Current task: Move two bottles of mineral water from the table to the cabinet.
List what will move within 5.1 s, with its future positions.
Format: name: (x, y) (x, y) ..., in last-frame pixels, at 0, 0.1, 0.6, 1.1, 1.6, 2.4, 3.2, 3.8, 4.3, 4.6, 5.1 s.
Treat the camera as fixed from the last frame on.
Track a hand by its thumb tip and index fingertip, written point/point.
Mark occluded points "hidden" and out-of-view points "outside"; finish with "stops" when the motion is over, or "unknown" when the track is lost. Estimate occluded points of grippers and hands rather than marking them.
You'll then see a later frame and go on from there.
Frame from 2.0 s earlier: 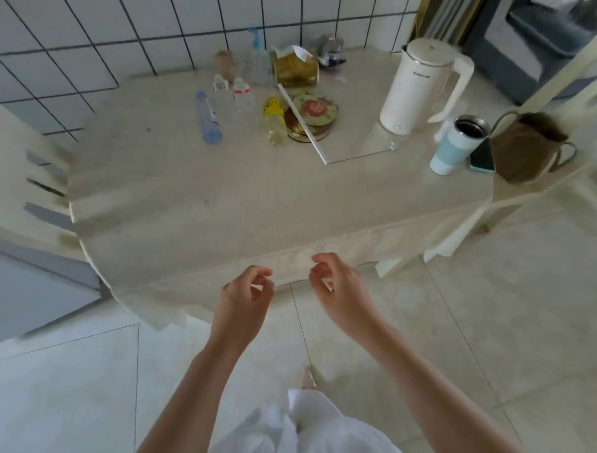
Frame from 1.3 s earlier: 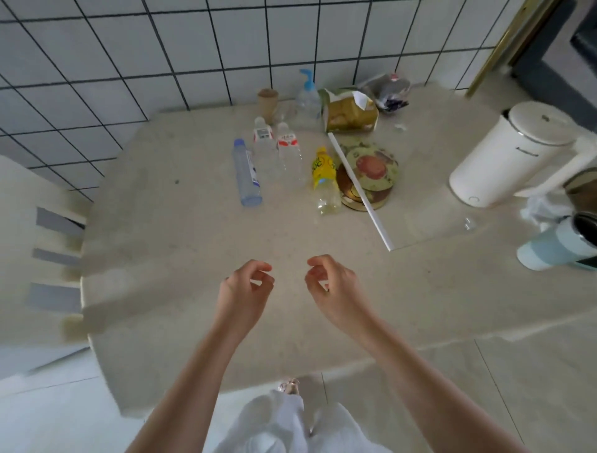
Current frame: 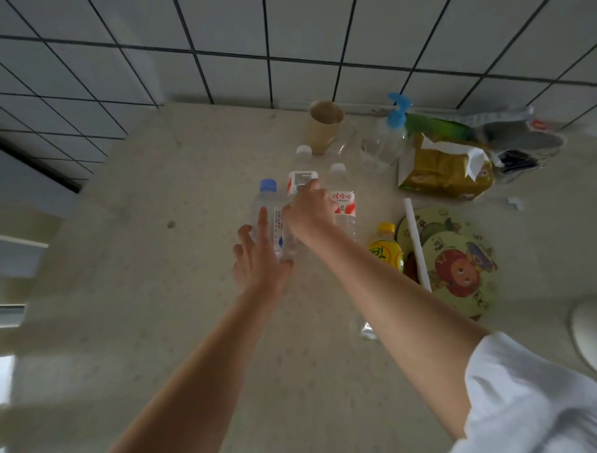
blue-capped water bottle with white label: (270, 219) (270, 219) (259, 235) (243, 283) (244, 390) outside hidden hidden hidden hidden hidden
white-capped water bottle with red label: (302, 191) (302, 191) (305, 191) (296, 265) (318, 406) outside hidden hidden hidden hidden hidden
left hand: (289, 259)/(260, 210) (280, 257)/(254, 210) (273, 252)/(238, 215) (264, 303)/(234, 272) (266, 446)/(241, 382) outside unknown
right hand: (292, 206)/(317, 186) (288, 207)/(314, 181) (291, 213)/(313, 171) (283, 278)/(298, 255) (302, 444)/(306, 412) outside unknown

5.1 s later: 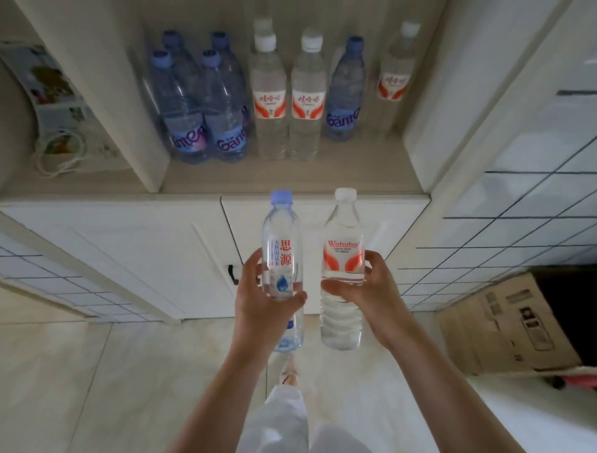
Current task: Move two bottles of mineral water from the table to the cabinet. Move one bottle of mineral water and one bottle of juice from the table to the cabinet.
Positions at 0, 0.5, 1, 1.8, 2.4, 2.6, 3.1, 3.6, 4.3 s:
blue-capped water bottle with white label: (284, 271) (303, 171) (319, 146) (324, 153) (342, 126) (340, 121) (337, 119) (341, 128) (341, 128)
white-capped water bottle with red label: (343, 269) (357, 156) (384, 114) (392, 123) (402, 104) (402, 100) (401, 99) (402, 98) hidden
left hand: (307, 293)/(271, 249) (320, 184)/(294, 144) (342, 157)/(313, 126) (345, 168)/(321, 140) (368, 136)/(340, 121) (363, 136)/(336, 116) (361, 138)/(336, 120) (346, 179)/(339, 161) (179, 421)/(172, 407)
right hand: (319, 288)/(343, 257) (335, 187)/(362, 154) (358, 148)/(391, 109) (361, 161)/(388, 132) (373, 141)/(402, 110) (373, 135)/(402, 106) (375, 137)/(400, 115) (375, 174)/(385, 153) (214, 343)/(198, 330)

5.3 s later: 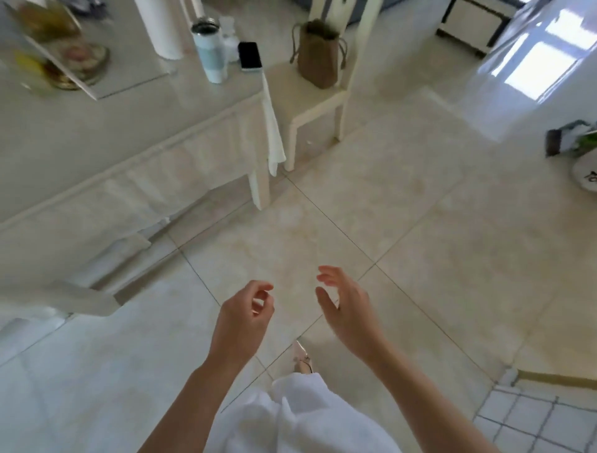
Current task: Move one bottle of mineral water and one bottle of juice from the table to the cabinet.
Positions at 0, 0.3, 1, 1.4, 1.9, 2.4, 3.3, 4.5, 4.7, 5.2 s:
white-capped water bottle with red label: hidden hidden outside outside outside outside outside (82, 61) (120, 56) (207, 99)
yellow-labelled juice bottle: (30, 71) (30, 71) (30, 71) (30, 71) (30, 71) (30, 71) (30, 81) (130, 74) (170, 86) (219, 152)
left hand: (271, 297)/(274, 288) (229, 258)/(230, 248) (45, 200)/(47, 192) (24, 147)/(24, 139) (9, 99)/(10, 90) outside (5, 73)/outside (100, 76)/(78, 57) (131, 76)/(116, 53) (190, 121)/(209, 94)
right hand: (318, 288)/(319, 269) (267, 238)/(264, 222) (94, 165)/(95, 159) (55, 113)/(58, 112) (22, 59)/(27, 61) (4, 56)/(23, 65) (9, 81)/(37, 84) (105, 73)/(120, 75) (146, 84)/(162, 84) (207, 134)/(220, 144)

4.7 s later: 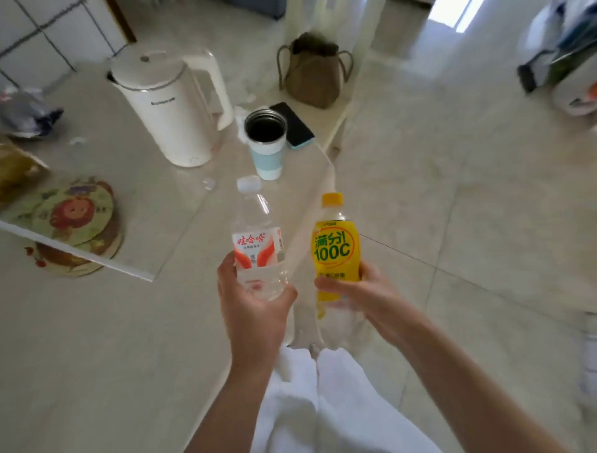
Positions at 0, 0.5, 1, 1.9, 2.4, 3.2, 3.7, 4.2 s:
white-capped water bottle with red label: (261, 260) (420, 281) outside outside outside hidden hidden hidden
yellow-labelled juice bottle: (337, 268) (469, 351) outside outside hidden hidden hidden hidden
left hand: (295, 288)/(252, 257) (428, 332)/(413, 269) outside outside outside unknown
right hand: (313, 285)/(318, 265) (445, 334)/(447, 330) outside outside unknown

